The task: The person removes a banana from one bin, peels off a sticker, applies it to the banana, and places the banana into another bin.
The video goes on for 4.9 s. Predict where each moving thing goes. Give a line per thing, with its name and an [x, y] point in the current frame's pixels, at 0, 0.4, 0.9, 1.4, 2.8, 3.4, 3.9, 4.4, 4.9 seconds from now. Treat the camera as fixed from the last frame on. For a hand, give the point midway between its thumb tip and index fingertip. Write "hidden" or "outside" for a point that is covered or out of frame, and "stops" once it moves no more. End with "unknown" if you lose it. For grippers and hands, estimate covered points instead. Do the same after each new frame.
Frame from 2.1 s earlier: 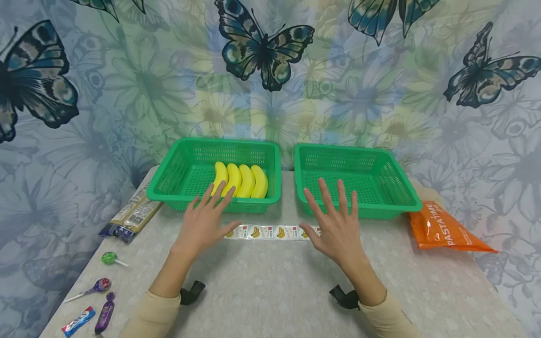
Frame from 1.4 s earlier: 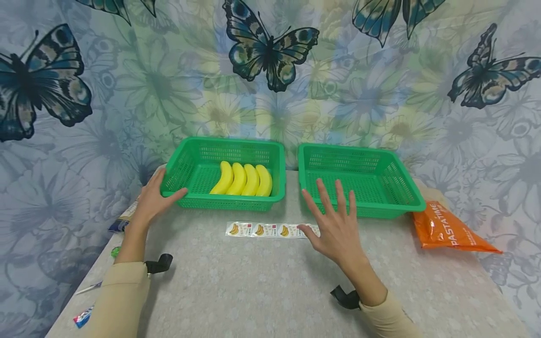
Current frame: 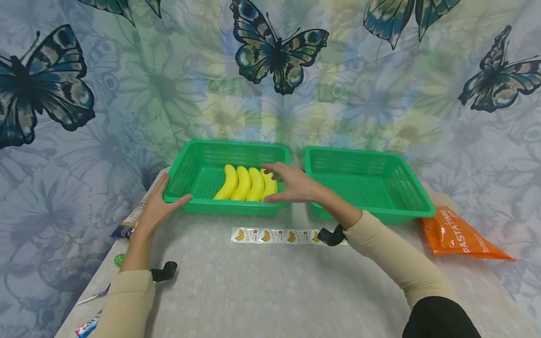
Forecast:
yellow banana: [231, 182] [231, 182] [231, 182] [231, 182] [225, 185] [225, 185] [223, 181] [232, 170] [253, 176]
right hand: [255, 182] [238, 170] [225, 153] [222, 154] [217, 178] [217, 179] [215, 174] [225, 161] [245, 166]

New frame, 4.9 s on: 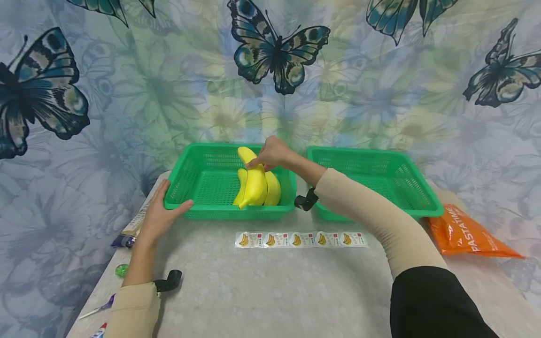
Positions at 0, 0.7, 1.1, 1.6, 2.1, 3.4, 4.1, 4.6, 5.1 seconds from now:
yellow banana: [255, 180] [281, 200] [303, 222] [312, 266] [318, 284] [321, 296] stops
right hand: [247, 169] [268, 186] [289, 206] [296, 243] [304, 264] [306, 274] stops

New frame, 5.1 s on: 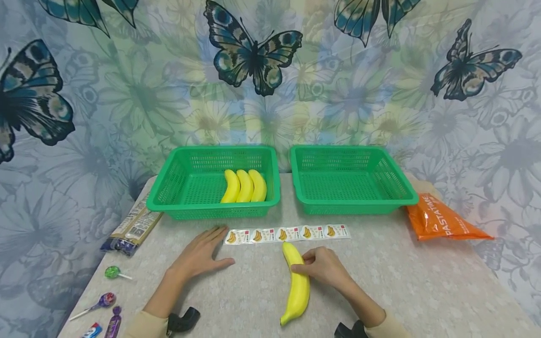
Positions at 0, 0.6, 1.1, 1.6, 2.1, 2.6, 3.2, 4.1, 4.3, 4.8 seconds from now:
right hand: [290, 264] [293, 255] [279, 247] [243, 235] [227, 242] [225, 240] [225, 238] [230, 235] [231, 235] [236, 231]

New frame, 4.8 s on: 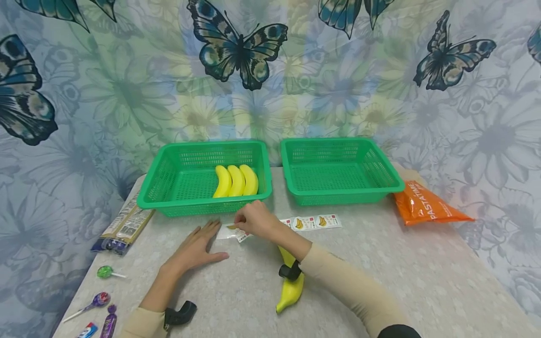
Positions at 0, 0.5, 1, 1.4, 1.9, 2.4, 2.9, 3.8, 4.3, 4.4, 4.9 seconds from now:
white sticker with banana picture: [238, 231] [246, 228] [249, 229] [253, 231] [263, 232] [269, 233] [279, 244] [292, 259] stops
right hand: [229, 225] [237, 220] [239, 220] [243, 222] [253, 224] [260, 225] [272, 235] [287, 251] stops

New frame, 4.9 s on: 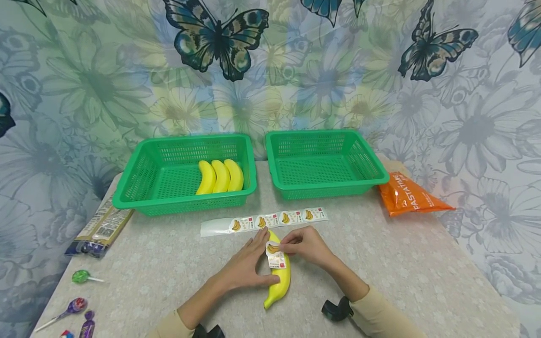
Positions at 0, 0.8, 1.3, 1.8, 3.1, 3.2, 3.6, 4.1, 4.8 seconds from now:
right hand: [273, 248] [273, 245] [273, 247] [273, 249] [275, 249] [276, 251] [278, 259] [275, 250] [275, 249]

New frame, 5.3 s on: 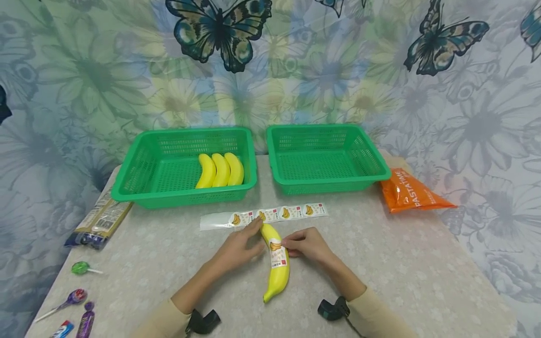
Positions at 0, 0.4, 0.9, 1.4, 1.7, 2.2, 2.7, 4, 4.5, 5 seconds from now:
yellow banana: [280, 261] [279, 261] [280, 262] [279, 262] [280, 261] [279, 261] [279, 263] [282, 268] [312, 248] [334, 194]
white sticker with banana picture: [278, 253] [278, 253] [277, 255] [278, 254] [278, 254] [278, 254] [276, 256] [278, 260] [307, 240] [329, 188]
left hand: [258, 233] [264, 250] unknown
right hand: [275, 243] [273, 243] [270, 246] [271, 246] [273, 248] [273, 248] [272, 250] [273, 253] [301, 233] [323, 183]

